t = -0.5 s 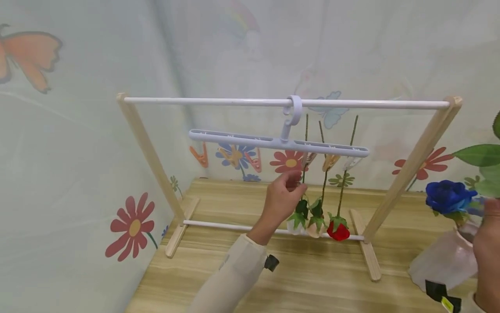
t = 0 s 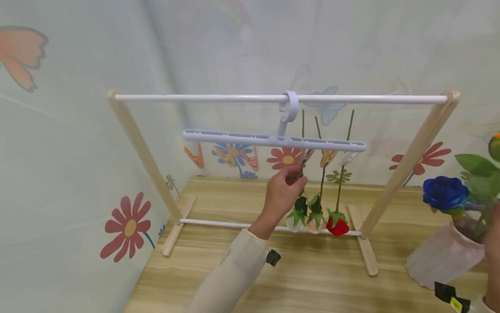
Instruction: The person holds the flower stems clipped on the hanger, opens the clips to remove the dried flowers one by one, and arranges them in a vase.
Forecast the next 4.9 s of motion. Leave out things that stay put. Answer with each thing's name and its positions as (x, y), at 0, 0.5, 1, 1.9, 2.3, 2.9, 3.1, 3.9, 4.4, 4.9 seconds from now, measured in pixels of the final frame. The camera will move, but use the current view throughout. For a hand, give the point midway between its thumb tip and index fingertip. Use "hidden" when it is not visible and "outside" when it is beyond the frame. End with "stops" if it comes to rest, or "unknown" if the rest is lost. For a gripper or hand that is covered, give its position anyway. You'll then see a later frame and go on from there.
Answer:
orange rose: hidden (492, 188) (494, 201) stops
white rose: (298, 212) (302, 220) (303, 225) (307, 230) (311, 233) (309, 235) (309, 235) (295, 237) (278, 243) (264, 250)
left hand: (299, 174) (301, 177) (302, 180) (307, 181) (307, 183) (306, 183) (306, 183) (299, 189) (291, 201) (284, 213)

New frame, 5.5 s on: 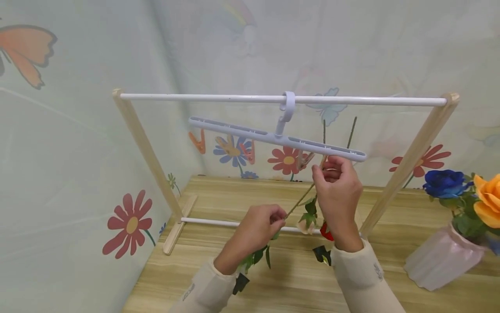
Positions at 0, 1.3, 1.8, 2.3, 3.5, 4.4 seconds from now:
white rose: (258, 255) (227, 228) (228, 217) (236, 209) (365, 166) outside
left hand: (281, 219) (280, 216) (281, 218) (287, 216) (294, 207) (310, 179)
right hand: (315, 162) (289, 207) (285, 220) (291, 219) (382, 211) (483, 204)

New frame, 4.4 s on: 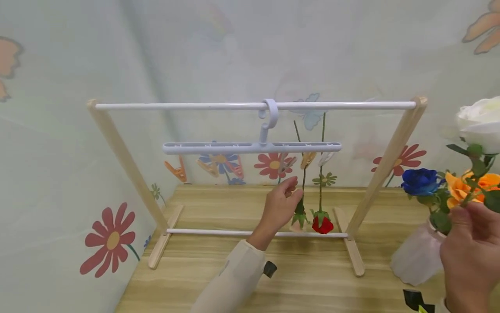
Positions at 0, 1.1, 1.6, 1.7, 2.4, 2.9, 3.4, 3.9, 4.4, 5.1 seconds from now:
white rose: (479, 143) outside (440, 196) stops
peach rose: (299, 214) (303, 220) (305, 224) (305, 225) (305, 233) (305, 237) (303, 239) (305, 241) (302, 242) (295, 247)
left hand: (295, 183) (304, 181) (306, 184) (307, 185) (310, 191) (312, 193) (312, 194) (313, 196) (310, 197) (305, 203)
right hand: (455, 199) (475, 208) (496, 209) (487, 207) (358, 190) (317, 175) (313, 166) stops

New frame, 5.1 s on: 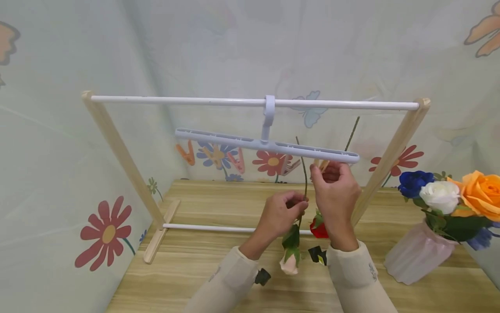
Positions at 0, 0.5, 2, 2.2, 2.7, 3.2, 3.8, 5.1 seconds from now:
peach rose: (292, 244) (271, 250) (208, 236) (212, 231) (219, 222) (224, 210) (244, 193) (404, 154)
left hand: (303, 201) (290, 214) (255, 216) (262, 216) (269, 215) (275, 216) (290, 215) (304, 193)
right hand: (313, 165) (314, 164) (308, 182) (294, 194) (280, 213) (280, 217) (296, 210) (402, 203)

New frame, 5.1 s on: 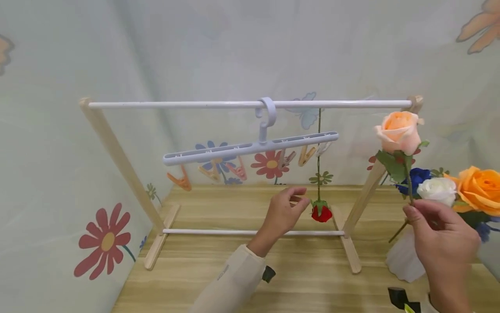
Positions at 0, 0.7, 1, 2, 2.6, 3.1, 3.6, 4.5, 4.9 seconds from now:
peach rose: (401, 152) (475, 143) (487, 142) outside (463, 170) (453, 217) (452, 235) (479, 192) (487, 187)
red rose: (320, 203) (320, 203) (326, 204) (323, 215) stops
left hand: (303, 194) (312, 172) (317, 171) (321, 181) (321, 184) stops
right hand: (401, 201) (462, 197) (479, 197) (467, 203) (449, 209) (487, 203) (441, 213) (450, 214) (453, 212)

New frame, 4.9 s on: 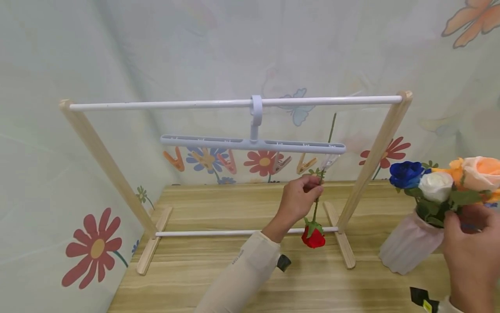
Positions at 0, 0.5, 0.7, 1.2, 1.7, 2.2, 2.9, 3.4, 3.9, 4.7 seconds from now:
peach rose: (477, 181) (452, 186) (455, 200) (468, 207) stops
red rose: (315, 224) (315, 224) (315, 225) (317, 226) (318, 227) (319, 229) (316, 230) (307, 234) (296, 237) (262, 222)
right hand: (444, 205) (437, 212) (451, 206) (416, 184) (350, 166) (330, 161) (330, 159) (327, 159) (327, 161) (311, 189)

